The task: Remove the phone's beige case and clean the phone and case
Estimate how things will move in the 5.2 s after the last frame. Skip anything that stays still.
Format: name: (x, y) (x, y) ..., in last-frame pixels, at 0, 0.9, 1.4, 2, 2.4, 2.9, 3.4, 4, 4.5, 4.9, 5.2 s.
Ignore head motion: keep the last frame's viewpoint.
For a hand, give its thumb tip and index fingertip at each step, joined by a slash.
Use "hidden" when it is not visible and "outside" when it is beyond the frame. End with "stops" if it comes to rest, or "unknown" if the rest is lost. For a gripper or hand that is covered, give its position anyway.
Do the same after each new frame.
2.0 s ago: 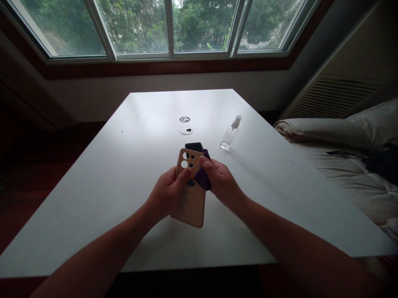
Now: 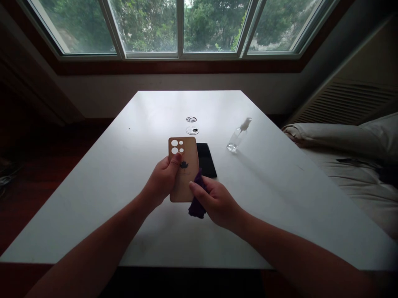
beige phone case: (184, 170) (214, 178) (193, 165) (185, 168) (175, 159) (181, 164) (189, 153) (194, 187) (190, 172) (197, 190) (194, 181)
purple cleaning cloth: (198, 197) (223, 171) (205, 185) (216, 180) (201, 191) (213, 178) (217, 172) (218, 170) (199, 192) (214, 175) (205, 188)
left hand: (184, 153)/(188, 163) (213, 185)/(215, 178) (193, 163)/(192, 166) (192, 161)/(191, 169) (184, 157)/(185, 163) (193, 162)/(192, 169) (177, 153)/(177, 156) (199, 193)/(200, 193) (188, 157)/(189, 169) (200, 172)/(202, 183) (192, 163)/(193, 174)
right hand: (190, 184)/(186, 189) (220, 154)/(212, 160) (198, 167)/(193, 177) (212, 158)/(208, 175) (199, 171)/(194, 183) (216, 158)/(209, 175) (217, 157)/(211, 169) (216, 159)/(214, 172) (193, 179)/(190, 184) (214, 158)/(209, 171) (199, 171)/(195, 178)

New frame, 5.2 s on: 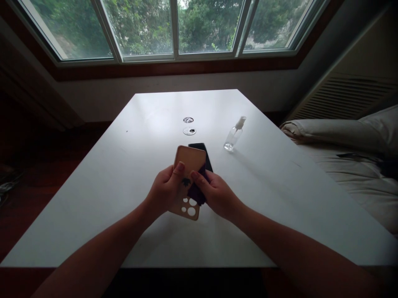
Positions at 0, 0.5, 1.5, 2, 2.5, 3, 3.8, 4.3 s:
beige phone case: (187, 181) (193, 190) (192, 176) (195, 186) (187, 184) (184, 183) (182, 186) (173, 204)
purple cleaning cloth: (198, 188) (206, 179) (206, 184) (215, 176) (210, 181) (208, 192) (213, 177) (200, 199)
left hand: (184, 164)/(187, 175) (193, 171)/(196, 183) (181, 163)/(187, 163) (187, 172)/(195, 169) (186, 167)/(190, 164) (182, 162)/(186, 160) (185, 163)/(187, 169) (182, 161)/(180, 171)
right hand: (192, 172)/(190, 179) (203, 162)/(200, 174) (202, 160)/(194, 168) (208, 156)/(206, 166) (198, 165)/(196, 172) (188, 176)/(189, 183) (202, 163)/(199, 165) (185, 188)/(185, 192)

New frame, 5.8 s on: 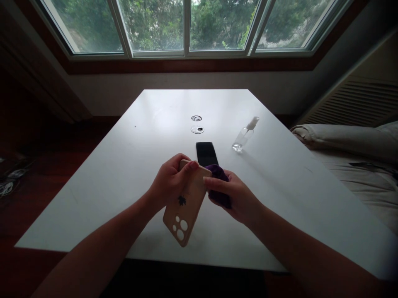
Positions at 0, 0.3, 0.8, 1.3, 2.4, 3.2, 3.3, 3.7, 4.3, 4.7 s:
beige phone case: (186, 201) (183, 202) (179, 189) (193, 163) (189, 187) (179, 199) (179, 199) (180, 190) (178, 188) (175, 182)
purple cleaning cloth: (218, 186) (215, 192) (199, 224) (230, 170) (220, 178) (209, 168) (208, 168) (207, 172) (205, 201) (198, 207)
left hand: (198, 161)/(192, 170) (195, 158)/(191, 169) (179, 148)/(178, 161) (169, 142)/(173, 148) (196, 166)/(186, 180) (198, 167)/(190, 179) (199, 168)/(193, 177) (194, 160)/(188, 170) (187, 156)/(181, 168) (181, 152)/(177, 164)
right hand: (204, 179)/(208, 182) (200, 183)/(200, 187) (182, 237)/(182, 229) (223, 160)/(224, 168) (214, 163)/(206, 163) (215, 161)/(205, 164) (215, 162)/(206, 163) (207, 171)/(205, 168) (198, 185)/(190, 183) (191, 197)/(187, 191)

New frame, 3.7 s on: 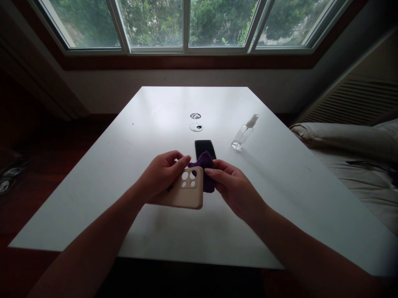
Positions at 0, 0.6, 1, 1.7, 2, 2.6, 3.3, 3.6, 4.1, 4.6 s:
beige phone case: (177, 188) (175, 186) (172, 180) (182, 186) (184, 188) (183, 182) (181, 174) (185, 180) stops
purple cleaning cloth: (205, 170) (203, 200) (196, 205) (213, 182) (214, 175) (195, 201) (199, 197) (205, 189) (217, 174) (209, 175)
left hand: (192, 158)/(186, 168) (185, 154)/(179, 165) (178, 149)/(174, 161) (195, 159)/(188, 175) (193, 158)/(190, 174) (187, 151)/(185, 170) (178, 145)/(178, 164) (187, 151)/(183, 167) (192, 156)/(186, 170) (190, 157)/(182, 172)
right hand: (206, 169)/(203, 166) (195, 183)/(188, 181) (188, 196)/(185, 189) (206, 168)/(203, 174) (203, 173)/(204, 170) (178, 212)/(175, 204) (184, 202)/(185, 194) (194, 185)/(191, 183) (208, 165)/(205, 165) (202, 171)/(199, 176)

